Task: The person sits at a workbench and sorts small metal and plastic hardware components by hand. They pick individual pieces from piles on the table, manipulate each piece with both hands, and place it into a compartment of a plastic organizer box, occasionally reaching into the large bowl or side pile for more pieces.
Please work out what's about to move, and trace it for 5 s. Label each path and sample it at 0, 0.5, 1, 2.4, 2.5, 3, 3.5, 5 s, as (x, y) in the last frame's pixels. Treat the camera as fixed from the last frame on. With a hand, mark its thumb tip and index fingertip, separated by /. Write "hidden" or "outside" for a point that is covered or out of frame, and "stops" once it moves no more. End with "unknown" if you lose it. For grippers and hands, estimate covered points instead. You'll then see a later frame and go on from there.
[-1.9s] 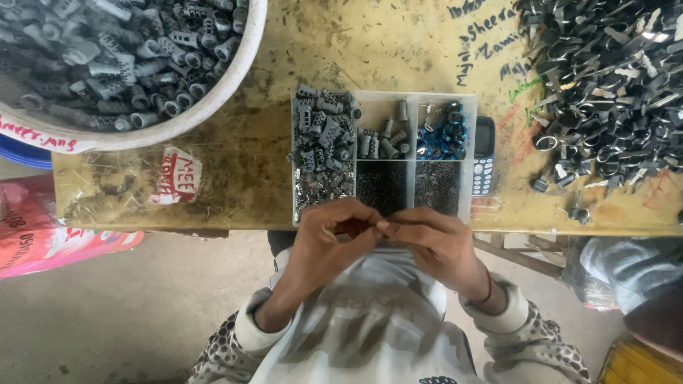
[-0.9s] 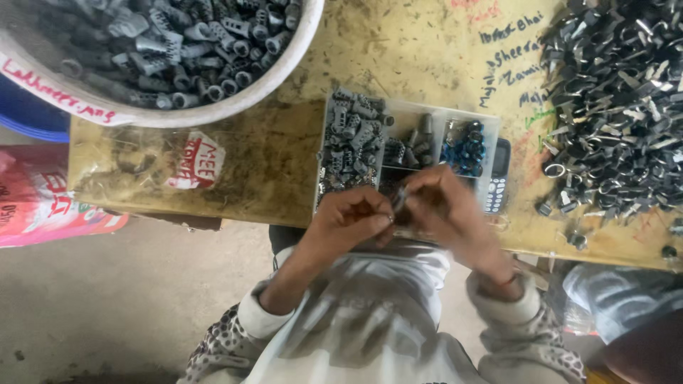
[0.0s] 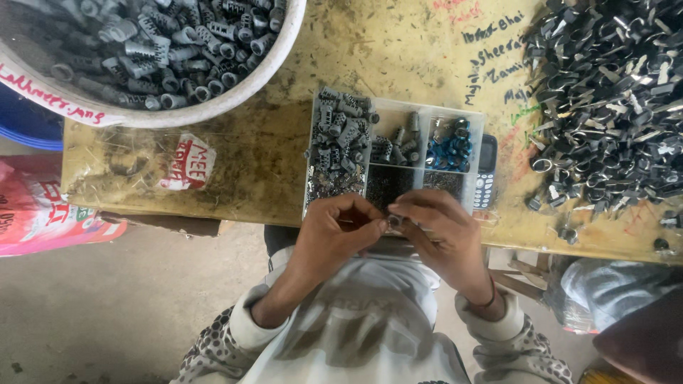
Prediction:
black-headed key with ring: (542, 164) (542, 164) (542, 164) (542, 164) (542, 164) (550, 173) (566, 186) (416, 219)
left hand: (380, 225)/(378, 223) (381, 219)/(379, 216) (388, 225)/(391, 216) (385, 236)/(407, 220) (394, 239)/(406, 217) (389, 223)/(403, 207) (388, 224)/(400, 209) (391, 225)/(396, 208)
right hand: (402, 223)/(398, 207) (410, 225)/(400, 214) (434, 186)/(427, 175) (409, 233)/(408, 208) (405, 235)/(403, 208) (540, 178)/(539, 166) (545, 172)/(551, 168) (425, 207)/(429, 198)

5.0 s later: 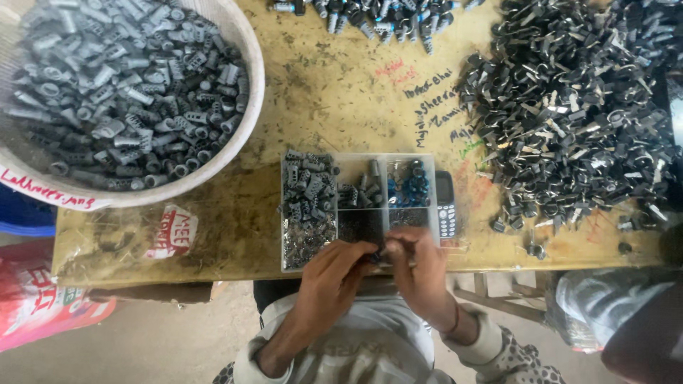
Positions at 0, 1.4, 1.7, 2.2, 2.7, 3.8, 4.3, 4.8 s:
left hand: (369, 264)/(369, 247) (362, 307)/(358, 265) (317, 257)/(317, 242) (316, 253)/(314, 246) (329, 252)/(331, 242) (351, 252)/(350, 245) (358, 249)/(360, 238) (357, 248)/(358, 238)
right hand: (398, 243)/(400, 234) (389, 329)/(379, 314) (446, 201)/(440, 164) (372, 250)/(373, 240) (365, 249)/(369, 238) (370, 252)/(371, 242) (376, 245)/(370, 248) (377, 244)/(371, 249)

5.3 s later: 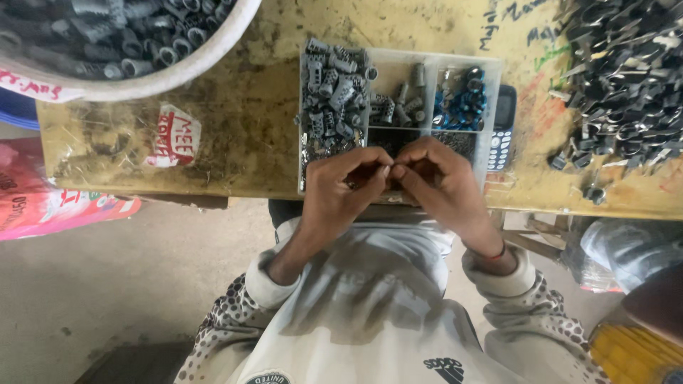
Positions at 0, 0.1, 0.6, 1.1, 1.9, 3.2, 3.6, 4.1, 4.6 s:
left hand: (384, 171)/(385, 159) (384, 171)/(385, 158) (380, 167)/(384, 158) (386, 176)/(390, 165) (389, 179)/(394, 163) (391, 188)/(390, 169) (392, 182)/(393, 168) (393, 180)/(393, 165) (395, 186)/(395, 167)
right hand: (399, 171)/(401, 163) (399, 172)/(398, 166) (411, 159)/(408, 146) (403, 176)/(401, 175) (410, 178)/(408, 175) (413, 183)/(410, 167) (405, 174)/(406, 162) (410, 173)/(414, 152) (414, 175)/(417, 168)

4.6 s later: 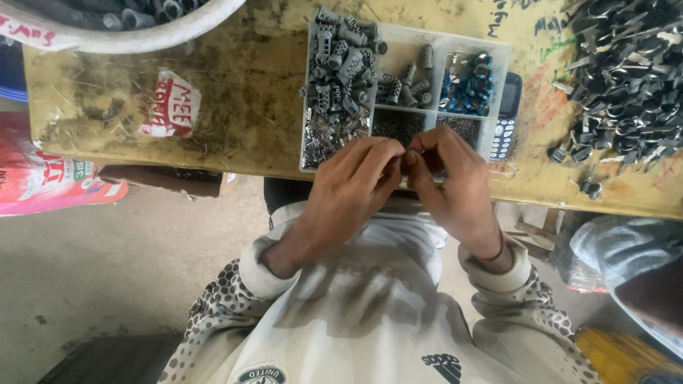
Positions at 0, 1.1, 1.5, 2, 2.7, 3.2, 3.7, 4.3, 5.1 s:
grey slotted lock cylinder: hidden hidden (418, 93) (416, 139) hidden hidden hidden hidden (412, 155)
left hand: (398, 167)/(400, 147) (400, 171)/(401, 161) (397, 163)/(400, 155) (397, 159)/(401, 158) (393, 164)/(395, 158) (394, 171)/(398, 164) (394, 181)/(400, 171) (387, 173)/(390, 172) (392, 179)/(398, 176)
right hand: (417, 158)/(420, 151) (409, 96)/(406, 73) (416, 114)/(425, 97) (424, 150)/(423, 124) (454, 157)/(458, 148) (438, 171)/(436, 162) (411, 186)/(416, 176) (418, 87)/(413, 79) (423, 165)/(423, 147)

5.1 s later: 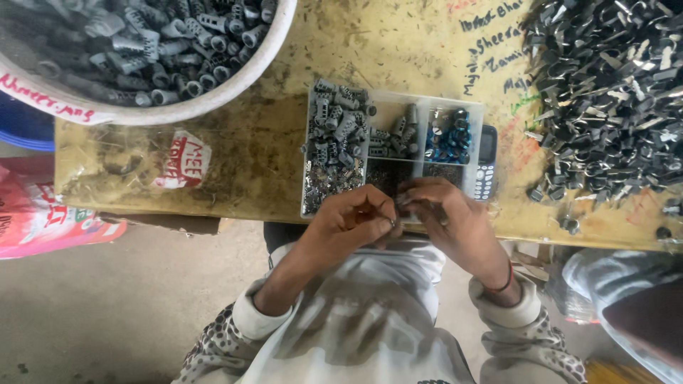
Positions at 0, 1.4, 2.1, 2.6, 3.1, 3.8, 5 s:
grey slotted lock cylinder: (403, 199) hidden hidden hidden (407, 215) (407, 228) (410, 235)
shiny blue cap: hidden hidden (439, 128) (423, 198) (418, 212) (412, 228) hidden
left hand: (386, 223)/(391, 219) (386, 220)/(383, 217) (386, 207)/(390, 199) (384, 216)/(393, 210) (400, 228)/(403, 219) (408, 237)/(415, 214) (414, 241)/(421, 219)
right hand: (413, 208)/(413, 192) (414, 222)/(398, 207) (446, 137)/(450, 127) (430, 216)/(432, 183) (432, 224)/(427, 200) (417, 223)/(416, 200) (420, 239)/(422, 196)

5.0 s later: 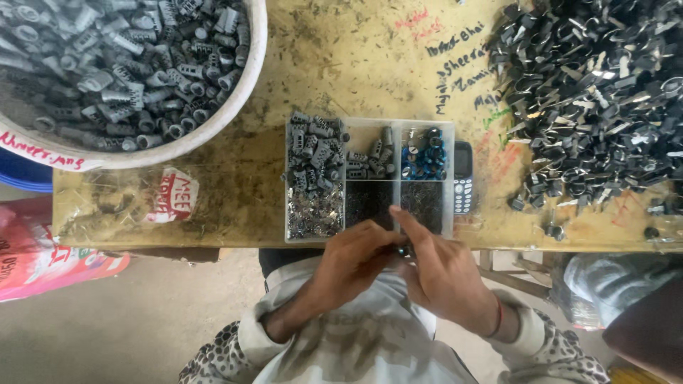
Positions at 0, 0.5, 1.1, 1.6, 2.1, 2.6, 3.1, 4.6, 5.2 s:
grey slotted lock cylinder: (395, 252) (479, 155) stops
black-headed key: (407, 253) (444, 221) (490, 183) stops
left hand: (400, 257)/(404, 235) (326, 224)/(327, 216) (320, 229)/(324, 219) (324, 222)/(325, 211) (369, 223)/(373, 211) (370, 223)/(367, 214) (366, 223)/(371, 219) (380, 236)/(384, 233) (379, 243)/(387, 239)
right hand: (406, 255)/(404, 213) (460, 182)/(450, 167) (377, 217)/(376, 205) (374, 216)/(373, 209) (392, 216)/(379, 219) (389, 222)/(391, 214) (423, 219)/(424, 206) (412, 243)/(413, 237) (394, 251)/(396, 247)

